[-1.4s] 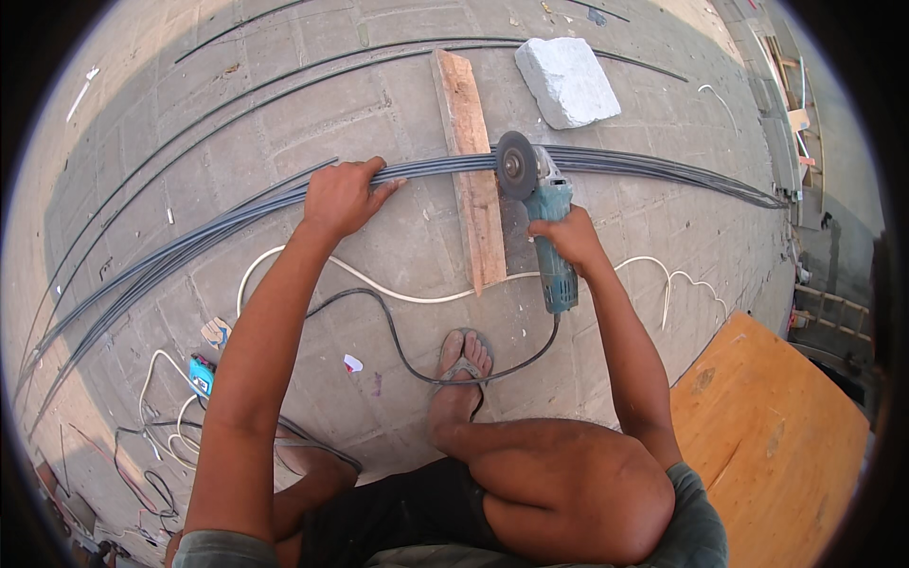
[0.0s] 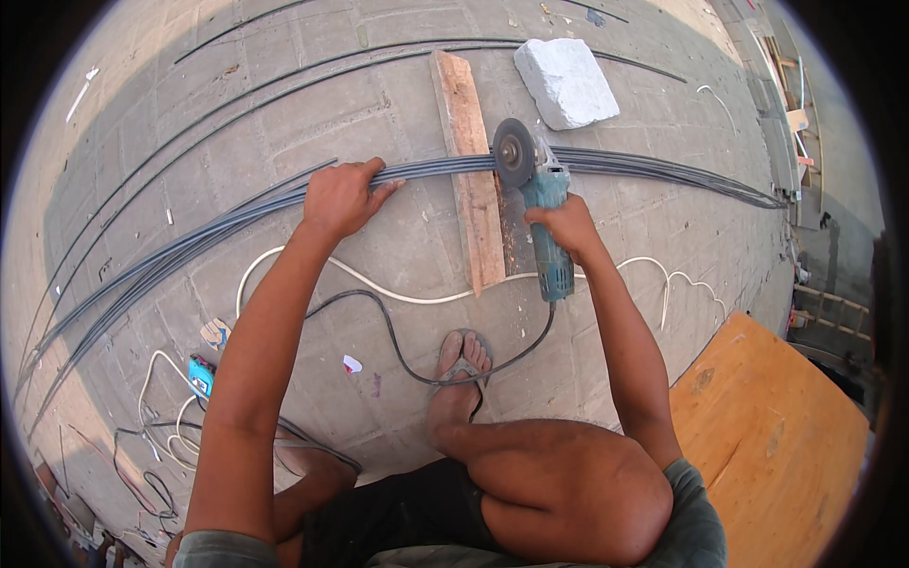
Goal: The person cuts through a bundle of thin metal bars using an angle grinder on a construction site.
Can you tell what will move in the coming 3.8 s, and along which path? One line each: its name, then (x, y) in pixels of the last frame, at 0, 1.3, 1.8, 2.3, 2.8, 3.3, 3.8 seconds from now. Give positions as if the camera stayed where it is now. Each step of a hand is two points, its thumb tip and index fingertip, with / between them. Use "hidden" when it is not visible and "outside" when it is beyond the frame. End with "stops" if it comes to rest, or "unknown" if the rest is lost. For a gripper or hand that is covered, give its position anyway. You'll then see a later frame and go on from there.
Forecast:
teal angle grinder: (543, 202) (539, 192) (545, 209) (543, 206) (547, 216) (545, 226) (545, 213)
right hand: (528, 217)/(536, 212) (526, 209)/(532, 204) (530, 225)/(537, 218) (529, 224)/(537, 217) (532, 232)/(541, 225) (531, 242)/(539, 233) (531, 231)/(539, 222)

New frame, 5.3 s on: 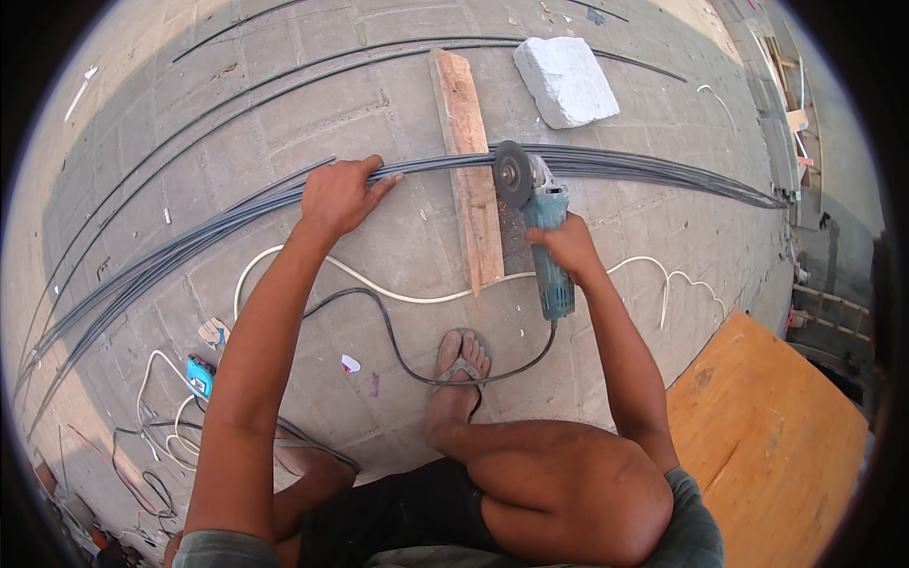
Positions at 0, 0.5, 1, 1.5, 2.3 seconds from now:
teal angle grinder: (544, 220) (543, 219) (543, 201) stops
right hand: (529, 237)/(537, 228) (529, 236)/(537, 227) (527, 217)/(534, 211) stops

